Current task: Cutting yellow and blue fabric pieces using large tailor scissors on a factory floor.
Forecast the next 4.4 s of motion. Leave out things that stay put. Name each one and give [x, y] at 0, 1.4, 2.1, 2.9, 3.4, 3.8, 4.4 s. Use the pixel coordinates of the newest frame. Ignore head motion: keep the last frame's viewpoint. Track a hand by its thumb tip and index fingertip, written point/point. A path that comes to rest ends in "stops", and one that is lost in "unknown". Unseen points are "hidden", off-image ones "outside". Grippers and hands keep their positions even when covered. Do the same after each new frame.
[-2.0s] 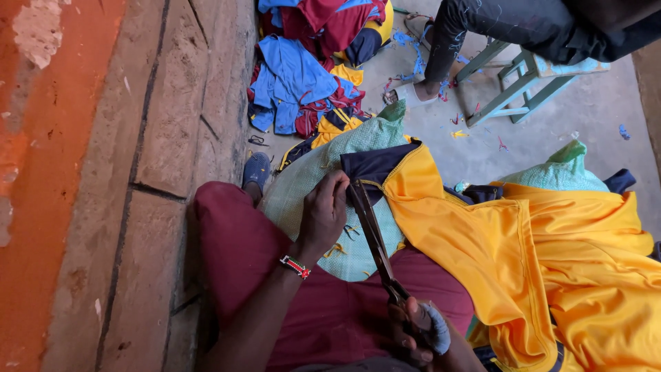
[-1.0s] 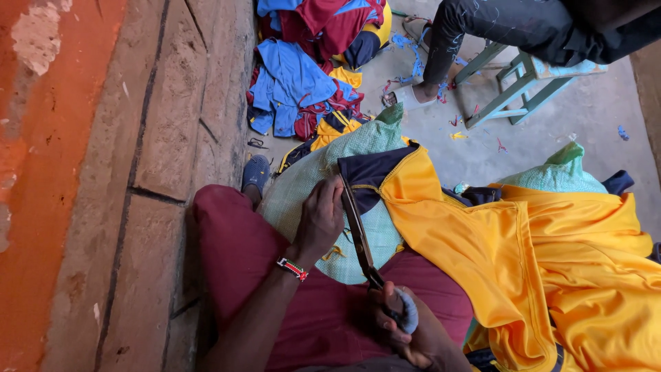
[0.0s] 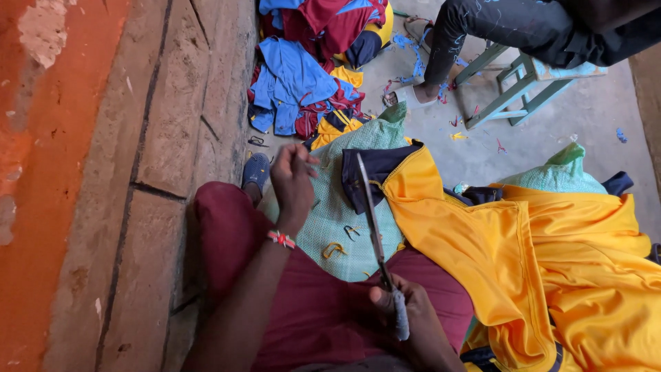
large tailor scissors: [380, 248] [400, 128] [407, 134] [386, 258] [401, 249] [395, 252] [394, 252]
left hand: [301, 149]/[312, 162] [354, 174]/[356, 167] [364, 176]/[362, 175] [347, 176]/[353, 180] [314, 147]/[322, 153] [361, 178]/[361, 176] [357, 176]/[356, 181]
right hand: [369, 289]/[389, 304] [373, 174]/[383, 175] [377, 179]/[406, 183] [406, 283]/[405, 299] [411, 279]/[418, 304] [412, 274]/[408, 296] [409, 276]/[410, 299]

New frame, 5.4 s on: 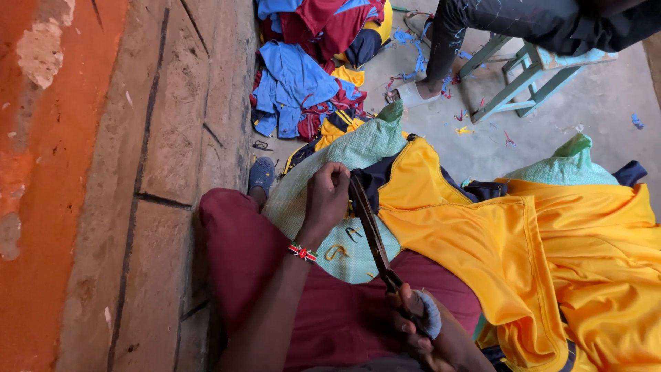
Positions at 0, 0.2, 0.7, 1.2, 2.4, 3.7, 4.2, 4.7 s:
large tailor scissors: [382, 260] [377, 257] [403, 272] [384, 282] [419, 266] [396, 270] stops
left hand: [347, 170]/[350, 179] [347, 169]/[350, 180] [344, 167]/[347, 171] [326, 198]/[326, 201] [348, 181]/[341, 182] [373, 241]/[368, 202] [375, 245]/[360, 210] [375, 251]/[358, 216]
right hand: [406, 285]/[406, 303] [400, 279]/[393, 292] [415, 313]/[419, 326] [411, 311]/[411, 331] [398, 315]/[429, 322] [377, 327]/[410, 317] [376, 327]/[412, 321] [372, 333]/[410, 322]

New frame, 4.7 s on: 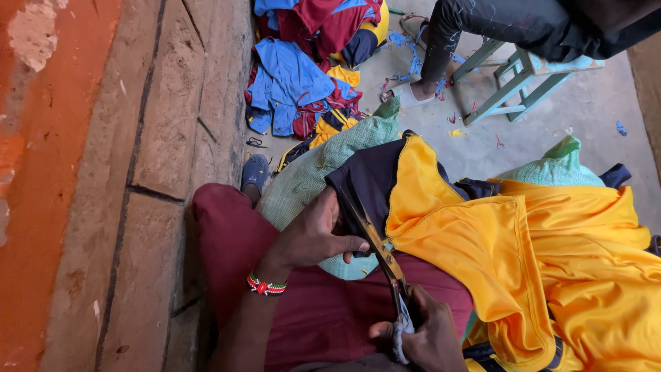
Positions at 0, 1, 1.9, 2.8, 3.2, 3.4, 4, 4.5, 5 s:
large tailor scissors: [388, 263] [395, 262] [394, 264] [396, 264] [397, 267] [396, 266] [402, 272] [399, 266] [397, 272]
left hand: [370, 245]/[353, 211] [370, 230]/[367, 193] [368, 251]/[359, 211] [379, 234]/[370, 195] [382, 239]/[381, 189] [381, 242]/[377, 184] [371, 227]/[350, 177] [381, 247]/[372, 195] [376, 244]/[371, 184]
right hand: [365, 328]/[403, 317] [374, 326]/[416, 320] [368, 323]/[411, 318] [370, 328]/[418, 324] [373, 328]/[416, 324] [372, 327]/[416, 325] [379, 337]/[424, 331] [372, 328]/[415, 327] [373, 333]/[418, 331]

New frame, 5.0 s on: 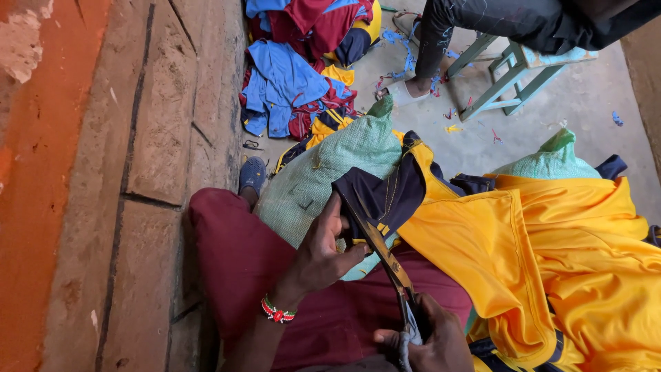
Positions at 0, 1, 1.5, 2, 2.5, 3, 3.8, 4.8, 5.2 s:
large tailor scissors: [395, 271] [396, 270] [404, 270] [450, 236] [413, 234] [388, 215] stops
yellow and navy jersey: [452, 228] [452, 227] [451, 229] [478, 251] [447, 226] [434, 226] [424, 228] stops
left hand: [370, 244]/[364, 183] [374, 241]/[374, 196] [360, 253]/[365, 208] [395, 215]/[394, 202] [362, 186]/[370, 166] [329, 176]/[340, 162] [334, 195]/[340, 181] [331, 184]/[343, 176] [349, 182]/[360, 172]
right hand: [372, 334]/[417, 330] [374, 332]/[417, 327] [385, 323]/[417, 321] [407, 283]/[428, 291] [383, 278]/[397, 281] [374, 236]/[375, 266] stops

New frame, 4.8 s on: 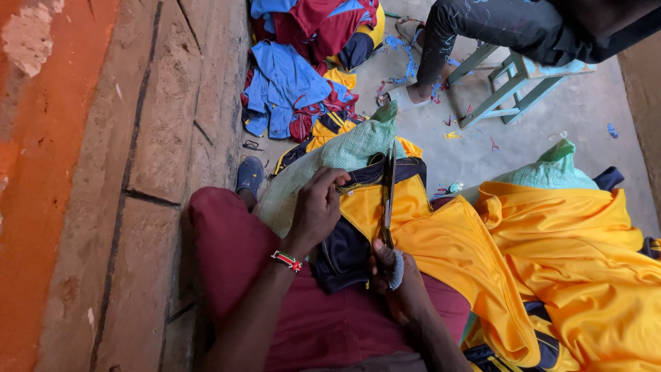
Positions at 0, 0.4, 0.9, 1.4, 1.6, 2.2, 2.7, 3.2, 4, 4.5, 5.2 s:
large tailor scissors: [387, 220] [386, 219] [389, 220] [385, 264] [377, 264] [375, 259] [370, 255] [374, 257] [377, 264] [372, 270] [358, 265]
left hand: [335, 187]/[348, 179] [354, 186]/[365, 176] [335, 186]/[344, 188] [340, 178]/[343, 185] [340, 181]/[343, 187] [338, 177]/[342, 182] [343, 181]/[345, 188] [330, 183]/[339, 182] [335, 188]/[339, 191] [334, 187]/[337, 190] [331, 195]/[337, 199]
right hand: [374, 241]/[379, 261] [373, 240]/[377, 265] [373, 240]/[378, 264] [401, 290]/[400, 312] [398, 293]/[400, 320] [392, 286]/[388, 310] [384, 280]/[382, 302] [390, 282]/[386, 307] [396, 288]/[391, 313] [389, 295]/[391, 321] [382, 280]/[365, 306]

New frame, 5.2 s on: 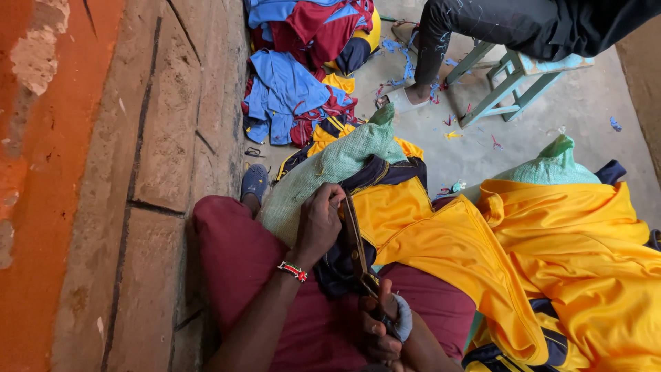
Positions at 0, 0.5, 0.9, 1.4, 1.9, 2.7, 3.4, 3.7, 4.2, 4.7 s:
large tailor scissors: [362, 267] [375, 278] [383, 277] [385, 278] [383, 279] [400, 269] [405, 217] [388, 189] [401, 212] [384, 141]
yellow and navy jersey: [424, 235] [428, 235] [428, 233] [428, 232] [428, 233] [430, 231] [430, 231] [435, 225] [426, 228] [417, 240]
left hand: [334, 198]/[339, 202] [319, 182]/[319, 186] [307, 174]/[308, 174] [331, 190]/[337, 196] [330, 195]/[337, 198] [338, 183]/[341, 171] [314, 176]/[312, 181] [329, 218]/[330, 216] [291, 180]/[295, 179] [335, 205]/[324, 161]
right hand: [387, 281]/[371, 308] [404, 300]/[395, 327] [410, 305]/[408, 332] [410, 304]/[401, 324] [409, 305]/[404, 328] [418, 301]/[422, 329] [386, 273]/[409, 273] [373, 247]/[389, 248] [383, 262]/[403, 267] [382, 197]/[395, 182]

